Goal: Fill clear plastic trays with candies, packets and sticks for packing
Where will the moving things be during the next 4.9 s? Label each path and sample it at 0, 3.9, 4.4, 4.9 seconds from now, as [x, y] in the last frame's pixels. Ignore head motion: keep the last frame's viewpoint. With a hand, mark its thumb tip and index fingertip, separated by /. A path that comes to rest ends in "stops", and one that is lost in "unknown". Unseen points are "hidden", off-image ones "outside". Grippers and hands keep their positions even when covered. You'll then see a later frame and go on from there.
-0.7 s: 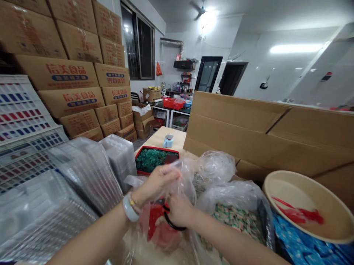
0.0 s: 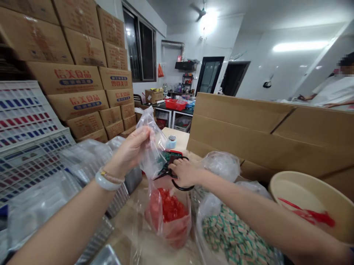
black scissors: [173, 171] [199, 156] [199, 156] hidden
clear plastic bag top: [151, 144] [212, 150] hidden hidden
left hand: [151, 130]/[152, 136] [210, 162]/[209, 164] [206, 167]/[207, 173] unknown
right hand: [171, 183]/[169, 169] [221, 159]/[218, 159] unknown

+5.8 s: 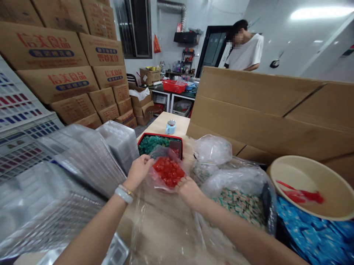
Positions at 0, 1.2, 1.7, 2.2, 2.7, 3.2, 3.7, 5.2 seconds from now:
handful of red candies: hidden [175, 164] [208, 240] outside outside outside outside outside
right hand: [179, 191]/[179, 193] [179, 166]/[178, 160] outside outside outside outside outside outside

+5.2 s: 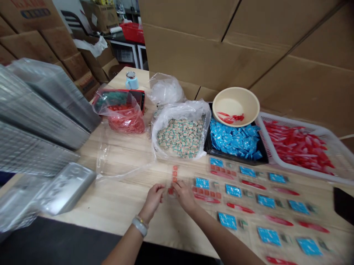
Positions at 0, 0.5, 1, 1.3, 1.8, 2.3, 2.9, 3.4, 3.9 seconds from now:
handful of red candies: [163, 193] [173, 201] [168, 195] [165, 195] [142, 189] [108, 196] [92, 199] [81, 186] [71, 174]
clear plastic candy tray: hidden hidden hidden hidden hidden [67, 185] [67, 185] [65, 186] [89, 177]
left hand: [164, 191]/[166, 189] [173, 199]/[176, 202] [170, 197]/[170, 190] [170, 194]/[168, 193] [147, 180]/[152, 185] [70, 193]/[69, 180] [70, 192]/[71, 180] [68, 194]/[72, 194] [52, 204]/[60, 204]
right hand: [176, 189]/[171, 185] [177, 202]/[173, 197] [179, 198]/[173, 194] [178, 198]/[171, 193] [146, 185]/[142, 184] [104, 197]/[105, 196] [87, 202]/[93, 199] [63, 176]/[64, 178] [69, 172]/[77, 173]

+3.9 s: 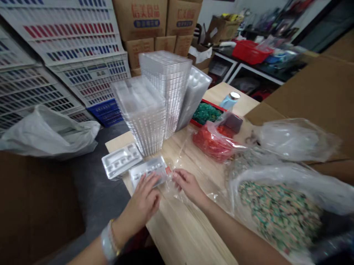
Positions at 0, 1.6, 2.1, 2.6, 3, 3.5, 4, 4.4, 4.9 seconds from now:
handful of red candies: [169, 171] [219, 233] [219, 233] [219, 233] hidden hidden hidden hidden hidden
clear plastic candy tray: [178, 184] [199, 237] stops
handful of red candies: hidden [237, 130] [250, 144] [237, 197] [206, 237] [200, 235] outside outside [192, 259]
left hand: [157, 197]/[160, 200] [240, 124]/[246, 124] [252, 144]/[257, 141] [246, 200]/[241, 197] [212, 239]/[209, 231] [209, 242]/[204, 230] [216, 261]/[214, 254] outside outside/[196, 249]
right hand: [174, 173]/[173, 173] [250, 136]/[246, 132] [260, 143]/[261, 139] [244, 199]/[240, 196] [215, 241]/[213, 241] [213, 254]/[210, 249] [219, 255]/[216, 249] outside [204, 253]/[200, 248]

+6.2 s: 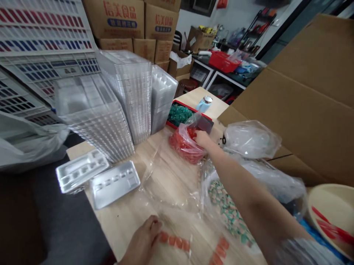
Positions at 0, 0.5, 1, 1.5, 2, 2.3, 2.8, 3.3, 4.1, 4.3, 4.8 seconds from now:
clear plastic candy tray: [174, 236] [174, 236] [174, 236] [174, 236] [174, 236] [169, 250] outside outside outside outside outside
left hand: [158, 234]/[165, 230] [178, 213]/[176, 201] outside/[179, 253] outside [149, 247]/[157, 231] outside/[161, 258] outside unknown
right hand: [196, 136]/[194, 134] [188, 204]/[182, 199] [175, 257]/[171, 260] outside [157, 239]/[156, 235] outside outside outside outside outside outside

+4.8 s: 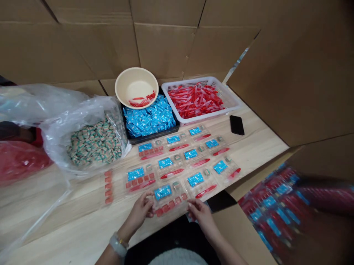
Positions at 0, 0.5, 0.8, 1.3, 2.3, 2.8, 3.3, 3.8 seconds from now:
clear plastic candy tray: [115, 185] [115, 185] [115, 185] [116, 189] [168, 166] [167, 168] [147, 150] [146, 149]
clear tray with blue packet and red stick: [170, 166] [170, 166] [170, 166] [170, 166] [170, 166] [167, 167] [147, 149] [146, 148]
left hand: [154, 199]/[154, 195] [154, 197]/[154, 188] [118, 202]/[113, 197] [96, 197]/[97, 200] [165, 181]/[171, 176] [161, 180]/[166, 168] [129, 149]/[131, 150] [125, 180]/[125, 182]
right hand: [188, 203]/[188, 203] [185, 201]/[189, 213] [169, 204]/[172, 211] [114, 215]/[110, 206] [183, 162]/[181, 160] [173, 159]/[177, 162] [154, 141]/[160, 143] [146, 175]/[146, 173]

